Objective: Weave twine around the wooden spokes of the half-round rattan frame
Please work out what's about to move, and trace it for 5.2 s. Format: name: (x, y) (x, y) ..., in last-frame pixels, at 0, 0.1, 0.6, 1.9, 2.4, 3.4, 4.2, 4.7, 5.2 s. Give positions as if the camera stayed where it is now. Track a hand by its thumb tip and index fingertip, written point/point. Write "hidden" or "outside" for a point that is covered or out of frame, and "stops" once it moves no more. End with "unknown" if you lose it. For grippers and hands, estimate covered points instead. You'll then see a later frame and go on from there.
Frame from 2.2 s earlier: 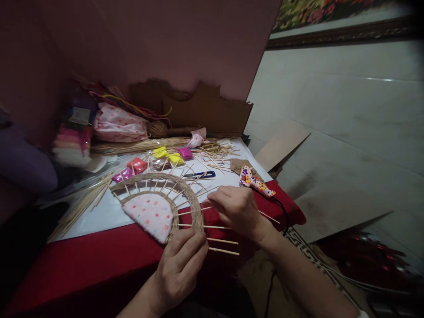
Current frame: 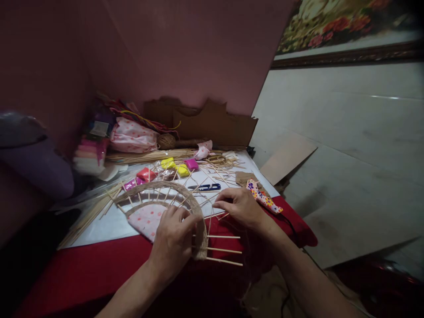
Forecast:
half-round woven frame with wooden spokes: (166, 210) (167, 210) (168, 210) (176, 212) (178, 213) (181, 214) (183, 218) (182, 216) (183, 214)
strand of jute twine: (211, 213) (213, 213) (215, 215) (216, 203) (209, 202) (217, 195) (210, 200) (214, 211) (214, 214)
left hand: (189, 224)/(202, 222) (190, 225)/(204, 224) (189, 226)/(205, 223) (199, 234)/(216, 232) (201, 241)/(217, 236) (198, 248)/(220, 230) (206, 248)/(223, 232) (202, 240)/(221, 222) (202, 238)/(219, 220)
right hand: (215, 203)/(216, 207) (216, 204)/(217, 207) (216, 207)/(219, 211) (218, 192)/(222, 197) (206, 193)/(211, 196) (217, 186)/(221, 188) (209, 195)/(212, 200) (218, 211)/(211, 211) (219, 211)/(213, 214)

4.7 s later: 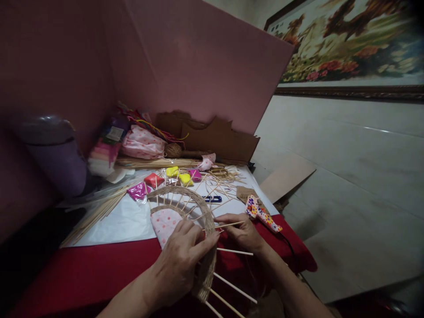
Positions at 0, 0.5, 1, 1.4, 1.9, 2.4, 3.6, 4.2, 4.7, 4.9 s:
half-round woven frame with wooden spokes: (185, 224) (187, 222) (187, 222) (190, 230) (191, 230) (194, 234) (196, 247) (197, 244) stops
strand of jute twine: (216, 223) (216, 225) (216, 226) (216, 226) (215, 226) (216, 224) (223, 209) (220, 203) (222, 198) (218, 201)
left hand: (203, 250)/(224, 233) (203, 249)/(222, 231) (203, 250)/(220, 240) (189, 211)/(194, 213) (193, 207)/(195, 211) (198, 214)/(201, 218) (208, 231)/(217, 230) (206, 232)/(216, 232) (208, 234)/(216, 237) (208, 235)/(218, 236)
right hand: (220, 223)/(213, 223) (220, 223)/(214, 225) (222, 227)/(216, 227) (223, 227)/(216, 228) (221, 226)/(215, 231) (220, 225)/(215, 225) (224, 205)/(230, 208) (221, 192)/(227, 195) (224, 193)/(229, 194) (217, 197)/(221, 198)

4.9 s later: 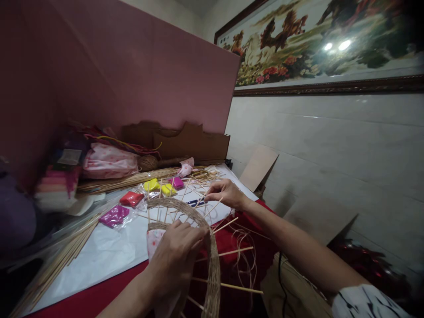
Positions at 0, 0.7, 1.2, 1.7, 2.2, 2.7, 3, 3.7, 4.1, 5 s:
strand of jute twine: (205, 204) (199, 204) (198, 205) (200, 205) (204, 193) (192, 195) (189, 197) (190, 194) (194, 195) (195, 199)
left hand: (201, 240)/(210, 237) (199, 239)/(210, 229) (198, 242)/(211, 233) (196, 243)/(211, 221) (197, 249)/(214, 224) (198, 254)/(218, 225) (200, 255)/(219, 230) (202, 257)/(222, 233) (203, 263)/(222, 235) (202, 251)/(217, 230)
right hand: (203, 200)/(206, 200) (196, 199)/(201, 199) (193, 198)/(198, 199) (196, 198)/(201, 199) (204, 186)/(207, 188) (190, 189)/(196, 189) (188, 190)/(195, 191) (188, 186)/(192, 186) (190, 191)/(195, 189) (198, 188)/(203, 191)

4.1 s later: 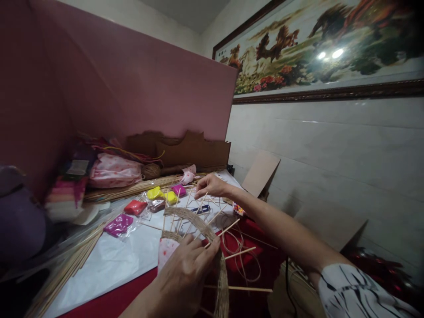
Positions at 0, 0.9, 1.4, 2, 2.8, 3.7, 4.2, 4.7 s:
half-round woven frame with wooden spokes: (201, 261) (196, 252) (195, 247) (193, 244) (187, 263) (188, 269) (186, 275) (186, 278)
strand of jute twine: (197, 202) (198, 206) (194, 208) (198, 209) (195, 218) (194, 222) (194, 223) (196, 215)
left hand: (207, 273)/(226, 243) (206, 259)/(220, 237) (207, 256)/(221, 231) (213, 260)/(224, 249) (182, 218)/(179, 222) (182, 229)/(186, 225) (182, 229)/(182, 239) (183, 233)/(187, 235)
right hand: (193, 199)/(198, 197) (201, 195)/(206, 199) (197, 204)/(195, 209) (195, 209)/(202, 214) (194, 218)/(199, 222) (192, 223)/(198, 227) (199, 230)/(197, 230) (196, 212)/(198, 211)

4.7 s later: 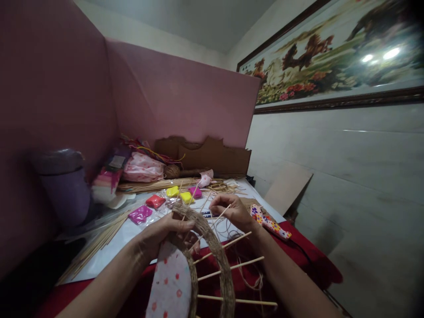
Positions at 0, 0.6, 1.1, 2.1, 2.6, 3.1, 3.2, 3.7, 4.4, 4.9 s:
half-round woven frame with wooden spokes: (195, 270) (193, 275) (193, 281) (193, 280) (195, 280) (194, 279) stops
strand of jute twine: (210, 213) (209, 198) (197, 200) (195, 207) (189, 209) (190, 196) (187, 195) (185, 209) (200, 213) (205, 208)
left hand: (195, 226)/(200, 229) (197, 232)/(204, 229) (201, 235)/(211, 225) (203, 241)/(213, 231) (204, 240)/(215, 225) (204, 245)/(217, 231) (204, 245)/(216, 232) (205, 225)/(213, 230) (197, 210)/(212, 221) (196, 206)/(211, 220)
right hand: (210, 209)/(213, 210) (208, 193)/(211, 196) (195, 196)/(198, 195) (192, 205)/(199, 206) (184, 210)/(192, 209) (184, 195)/(193, 193) (182, 194)/(192, 191) (185, 199)/(189, 196) (209, 212)/(202, 213) (213, 209)/(206, 210)

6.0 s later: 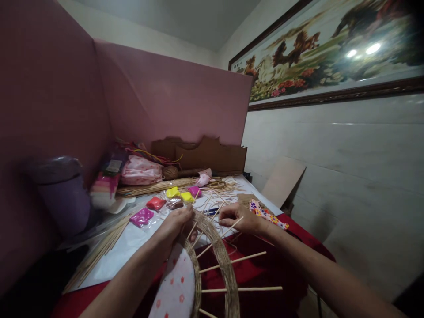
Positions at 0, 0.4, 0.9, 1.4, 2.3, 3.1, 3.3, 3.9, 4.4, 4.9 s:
strand of jute twine: (218, 223) (219, 221) (226, 212) (224, 226) (225, 225) (227, 224) (225, 229) (221, 233) (223, 235) (226, 238)
left hand: (198, 204)/(200, 223) (205, 216)/(205, 212) (206, 218)/(205, 214) (206, 217)/(205, 214) (205, 218)/(205, 212) (203, 219)/(204, 210) (203, 219)/(204, 209) (201, 216)/(201, 207) (199, 214)/(198, 204) (198, 214)/(198, 205)
right hand: (219, 224)/(222, 227) (221, 220)/(223, 224) (226, 209)/(231, 213) (227, 227)/(228, 228) (234, 223)/(226, 226) (237, 221)/(229, 223) (238, 226)/(228, 227) (232, 234)/(220, 231) (233, 236)/(223, 232) (241, 236)/(223, 236)

